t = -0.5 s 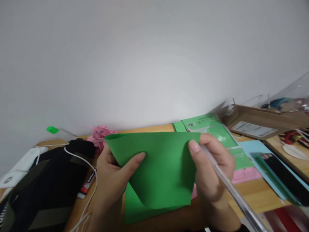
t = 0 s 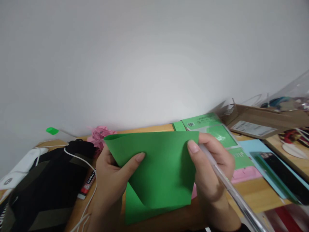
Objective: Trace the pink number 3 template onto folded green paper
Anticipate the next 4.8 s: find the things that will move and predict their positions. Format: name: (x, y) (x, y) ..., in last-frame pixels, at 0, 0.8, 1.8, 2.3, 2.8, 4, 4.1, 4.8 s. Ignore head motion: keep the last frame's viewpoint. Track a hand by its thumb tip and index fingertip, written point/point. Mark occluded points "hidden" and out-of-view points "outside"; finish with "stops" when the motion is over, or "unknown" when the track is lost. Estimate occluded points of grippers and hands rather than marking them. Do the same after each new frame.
folded green paper sheet: (159, 167) (159, 167) (159, 173) (159, 173) (156, 169) outside outside outside
clear plastic pen: (231, 187) (230, 187) (226, 180) (226, 180) (225, 179) hidden hidden hidden
left hand: (141, 153)/(128, 144) (141, 153)/(129, 144) (128, 151)/(120, 141) (130, 152)/(120, 144) (129, 150)/(121, 144) (104, 175)/(87, 171) (102, 175)/(85, 171) (99, 175)/(80, 171)
right hand: (188, 141)/(186, 146) (186, 140)/(186, 146) (184, 137)/(185, 142) (184, 137)/(185, 140) (183, 137)/(184, 143) (195, 197)/(210, 218) (195, 201)/(209, 224) (194, 203)/(203, 223)

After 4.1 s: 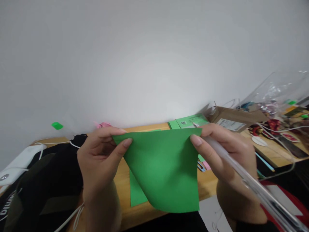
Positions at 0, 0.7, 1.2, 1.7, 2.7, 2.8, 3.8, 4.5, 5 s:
folded green paper sheet: (164, 167) (166, 163) (166, 163) (162, 158) (161, 172) (161, 181) (162, 197) (165, 193) (166, 195)
clear plastic pen: (246, 177) (247, 176) (244, 173) (242, 172) (240, 170) (243, 175) (225, 229) stops
left hand: (130, 139)/(123, 133) (129, 138)/(119, 132) (129, 138)/(120, 132) (128, 140)/(118, 133) (138, 146)/(135, 139) (147, 147)/(145, 142) (194, 222)/(191, 202) (177, 182)/(173, 167) (177, 178)/(177, 165)
right hand: (191, 137)/(198, 147) (191, 137)/(195, 146) (189, 136)/(194, 144) (190, 135)/(193, 141) (194, 152)/(200, 163) (195, 158)/(203, 171) (198, 210)/(198, 217) (196, 206)/(197, 218) (196, 206)/(197, 218)

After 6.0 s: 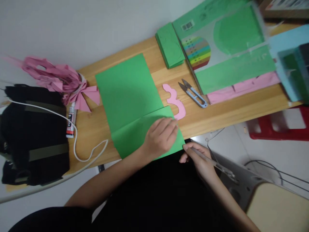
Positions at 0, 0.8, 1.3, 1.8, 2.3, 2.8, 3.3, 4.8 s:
folded green paper sheet: (145, 134) (143, 132) (146, 134) (146, 133) (142, 135) (142, 135) (142, 134) (138, 125)
clear plastic pen: (212, 162) (206, 163) (206, 165) (224, 180) (150, 134) (158, 128) (162, 127) hidden
left hand: (176, 134)/(179, 131) (167, 156)/(167, 137) (157, 135)/(153, 116) (157, 134)/(153, 115) (155, 133)/(154, 114) (157, 134)/(153, 115) (131, 138)/(128, 120) (136, 104)/(139, 110)
right hand: (182, 144)/(183, 152) (177, 144)/(176, 150) (177, 145)/(176, 150) (199, 145)/(198, 151) (151, 126)/(147, 119) (157, 124)/(159, 118) (159, 125)/(163, 118) (142, 99)/(144, 100)

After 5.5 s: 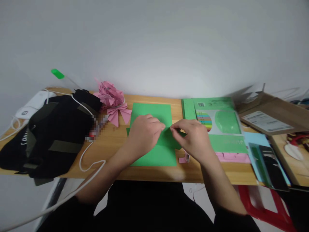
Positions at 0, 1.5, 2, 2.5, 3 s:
folded green paper sheet: (154, 147) (171, 122) (167, 117) (162, 136) (168, 133)
left hand: (163, 127)/(163, 132) (149, 114)/(145, 98) (152, 103)/(150, 105) (145, 105)/(145, 107) (162, 115)/(160, 123)
right hand: (172, 129)/(170, 131) (195, 119)/(191, 124) (195, 121)/(188, 115) (197, 143)/(185, 149) (190, 118)/(187, 121)

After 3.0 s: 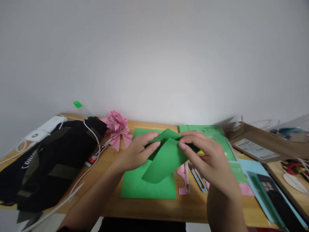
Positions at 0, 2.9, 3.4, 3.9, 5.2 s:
folded green paper sheet: (165, 157) (188, 168) (188, 168) (188, 168) (170, 157)
left hand: (160, 141)/(159, 148) (185, 154)/(193, 155) (184, 154)/(192, 154) (183, 152)/(192, 155) (163, 134)/(168, 135)

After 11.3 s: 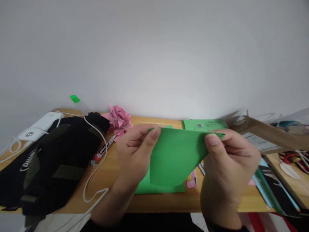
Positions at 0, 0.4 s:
right hand: (205, 134)/(204, 140) (214, 131)/(205, 134)

